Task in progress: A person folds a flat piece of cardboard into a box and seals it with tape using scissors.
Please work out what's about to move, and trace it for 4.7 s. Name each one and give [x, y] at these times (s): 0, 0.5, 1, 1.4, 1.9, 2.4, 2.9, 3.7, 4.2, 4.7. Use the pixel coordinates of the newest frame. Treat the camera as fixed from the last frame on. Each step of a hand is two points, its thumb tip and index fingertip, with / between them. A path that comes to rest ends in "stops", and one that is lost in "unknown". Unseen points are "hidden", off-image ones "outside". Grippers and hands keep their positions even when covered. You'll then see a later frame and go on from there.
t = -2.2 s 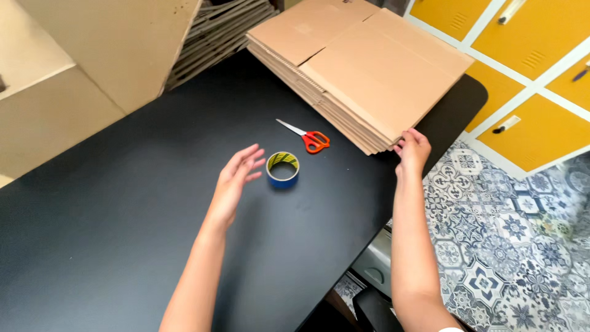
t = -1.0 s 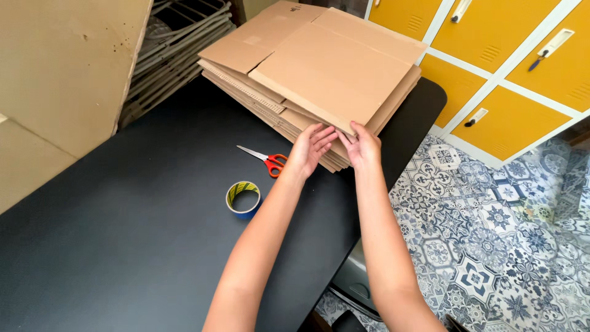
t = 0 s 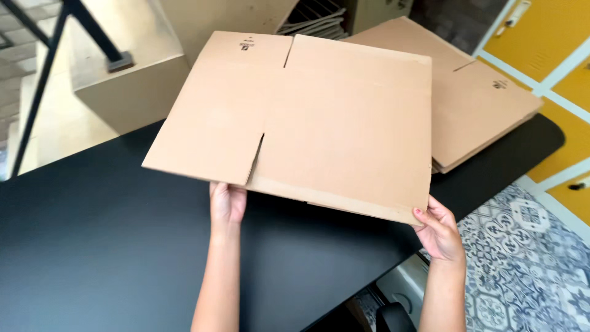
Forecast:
brown cardboard box: [304, 124] [169, 205] [173, 223] [184, 208] [160, 195] [181, 190] [184, 187] [174, 191] [164, 191] [146, 192]
left hand: [233, 167]/[224, 156] [124, 287]/[108, 275] [95, 306]/outside [115, 315]/[115, 276] [80, 318]/[102, 317] [112, 315]/[130, 312] [126, 313]/[128, 300] [127, 303]/[114, 288] [122, 297]/[99, 285] [123, 268]/[86, 275]
right hand: [415, 212]/[414, 188] [305, 230]/[297, 208] [303, 235]/[301, 215] [298, 243]/[308, 197] [282, 232]/[279, 227] [300, 224]/[302, 210] [302, 221]/[302, 217] [290, 206]/[286, 190] [290, 191]/[276, 180] [272, 190]/[268, 191]

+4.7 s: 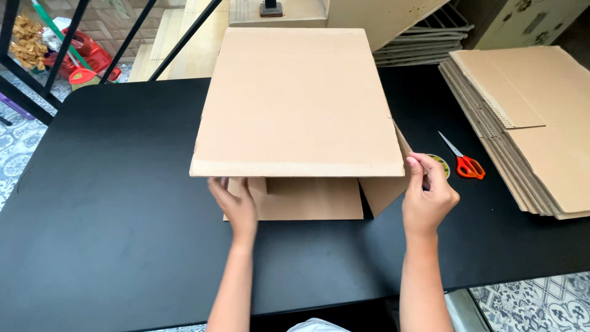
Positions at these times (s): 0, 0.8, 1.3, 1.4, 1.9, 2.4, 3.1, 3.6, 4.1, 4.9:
brown cardboard box: [300, 120] [292, 123] [308, 121] [308, 122] [304, 124] [303, 120] [310, 135] [313, 151] [313, 175] [306, 166]
left hand: [245, 178]/[219, 171] [219, 147]/[209, 138] [222, 139]/[226, 140] [222, 138]/[226, 141] [212, 144]/[224, 141] [241, 147]/[229, 124] [238, 223]/[233, 225] [219, 249]/[216, 247] [166, 270]/[243, 206] [215, 204]/[192, 164]
right hand: [416, 157]/[413, 156] [375, 156]/[428, 131] [380, 126]/[392, 123] [381, 125]/[392, 123] [409, 135]/[388, 121] [367, 144]/[390, 120] [382, 214]/[390, 222] [402, 233]/[400, 234] [454, 212]/[380, 183] [388, 183]/[397, 144]

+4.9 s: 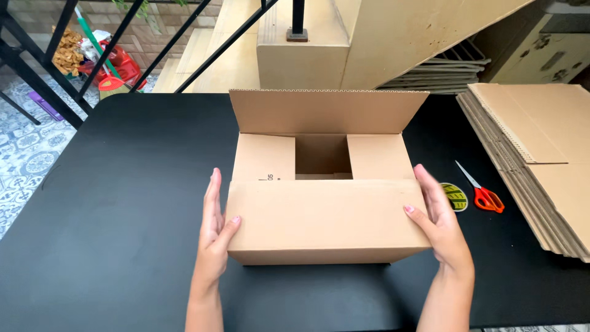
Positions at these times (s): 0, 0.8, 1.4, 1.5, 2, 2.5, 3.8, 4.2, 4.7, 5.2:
brown cardboard box: [327, 184] [325, 188] [322, 193] [322, 194] [320, 192] [324, 194] [337, 203] stops
blue tape roll: [454, 197] [454, 197] [454, 197] [454, 197] [454, 197] [443, 201] [350, 165] [351, 171] stops
left hand: [236, 216]/[218, 175] [311, 124]/[319, 89] [317, 197]/[317, 169] [320, 199]/[318, 172] [323, 202]/[319, 172] [327, 203]/[324, 173] [338, 219]/[330, 186] [322, 193]/[316, 165] [335, 187]/[334, 165] [329, 183]/[331, 181]
right hand: [408, 208]/[419, 169] [402, 205]/[403, 174] [405, 206]/[411, 172] [400, 207]/[412, 172] [451, 215]/[461, 203] [441, 212]/[445, 207] [347, 203]/[341, 185] [353, 206]/[336, 190] [351, 209]/[330, 196] [350, 209]/[329, 198]

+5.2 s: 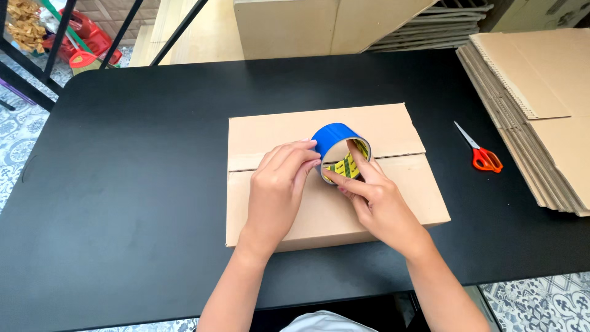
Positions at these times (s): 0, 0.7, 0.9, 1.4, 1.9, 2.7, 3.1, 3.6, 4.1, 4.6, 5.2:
blue tape roll: [340, 153] [323, 161] [312, 168] [300, 158] [294, 156] [290, 167] [294, 166] [296, 164] [315, 157] stops
left hand: [318, 161]/[321, 159] [301, 172]/[297, 171] [291, 173]/[291, 175] [276, 167]/[283, 168] [255, 151]/[270, 154] [263, 145]/[268, 142] [280, 139]/[280, 170] [280, 158]/[283, 166] [220, 152]/[225, 156] [204, 168]/[209, 177] [199, 173]/[203, 183]
right hand: [343, 186]/[321, 176] [332, 183]/[342, 175] [336, 183]/[360, 166] [331, 169]/[326, 127] [324, 167]/[321, 129] [328, 173]/[318, 134] [328, 174]/[318, 136] [328, 173]/[318, 134] [343, 156]/[334, 124] [344, 162]/[329, 127] [342, 161]/[322, 126]

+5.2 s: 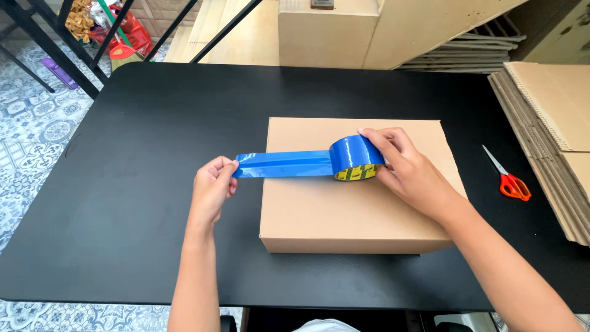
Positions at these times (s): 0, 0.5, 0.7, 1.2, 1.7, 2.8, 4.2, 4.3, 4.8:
brown cardboard box: [360, 184] [360, 184] [360, 184] [360, 184] [360, 184] [342, 176] [350, 168] [350, 168] [344, 168]
blue tape roll: [357, 158] [357, 159] [358, 159] [357, 159] [356, 158] [347, 150] [475, 170] [472, 170] [452, 177]
left hand: [235, 164]/[238, 174] [241, 170]/[244, 180] [246, 173]/[250, 182] [261, 177]/[267, 190] [251, 171]/[246, 148] [365, 234]/[319, 175] [377, 227]/[331, 165] [377, 226]/[331, 165] [376, 174]/[323, 140]
right hand: [377, 166]/[362, 130] [376, 167]/[362, 130] [378, 168]/[361, 130] [379, 168]/[364, 131] [380, 166]/[364, 128] [370, 159]/[358, 129] [500, 171]/[488, 140] [495, 167]/[484, 140] [464, 172]/[462, 149]

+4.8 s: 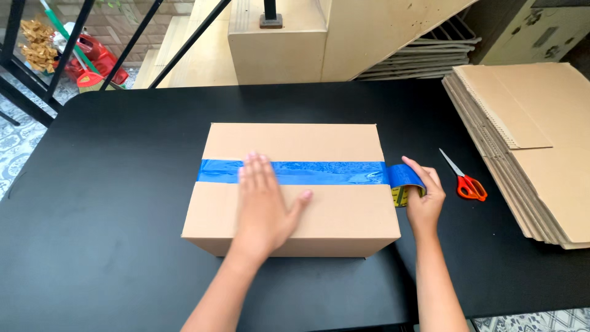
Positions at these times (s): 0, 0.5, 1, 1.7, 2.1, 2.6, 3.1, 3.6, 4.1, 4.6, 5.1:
brown cardboard box: [293, 186] [292, 177] [299, 166] [288, 155] stops
blue tape roll: [406, 184] [406, 219] [323, 269] [288, 251] [291, 251] [285, 251] [288, 245] [288, 245] [288, 245] [289, 248] [291, 255]
orange-handled scissors: [463, 178] [463, 178] [463, 178] [463, 178] [463, 178] [463, 178] [478, 175] [476, 196] [433, 220] [344, 264] [313, 270]
left hand: [315, 193]/[263, 162] [384, 248]/[397, 200] [281, 262]/[346, 233] [287, 256]/[269, 234] [289, 249]/[273, 229] [286, 246]/[272, 227] [429, 237]/[433, 225] [443, 206]/[443, 194] [369, 283]/[382, 267] [284, 250]/[269, 232] [287, 258]/[293, 262]
right hand: [411, 180]/[405, 159] [411, 220]/[416, 197] [310, 296]/[345, 257] [289, 279]/[305, 240] [293, 274]/[305, 241] [449, 205]/[452, 196] [462, 191]/[469, 183] [442, 211]/[452, 213] [421, 227]/[418, 207] [381, 251]/[372, 240] [353, 263]/[346, 241]

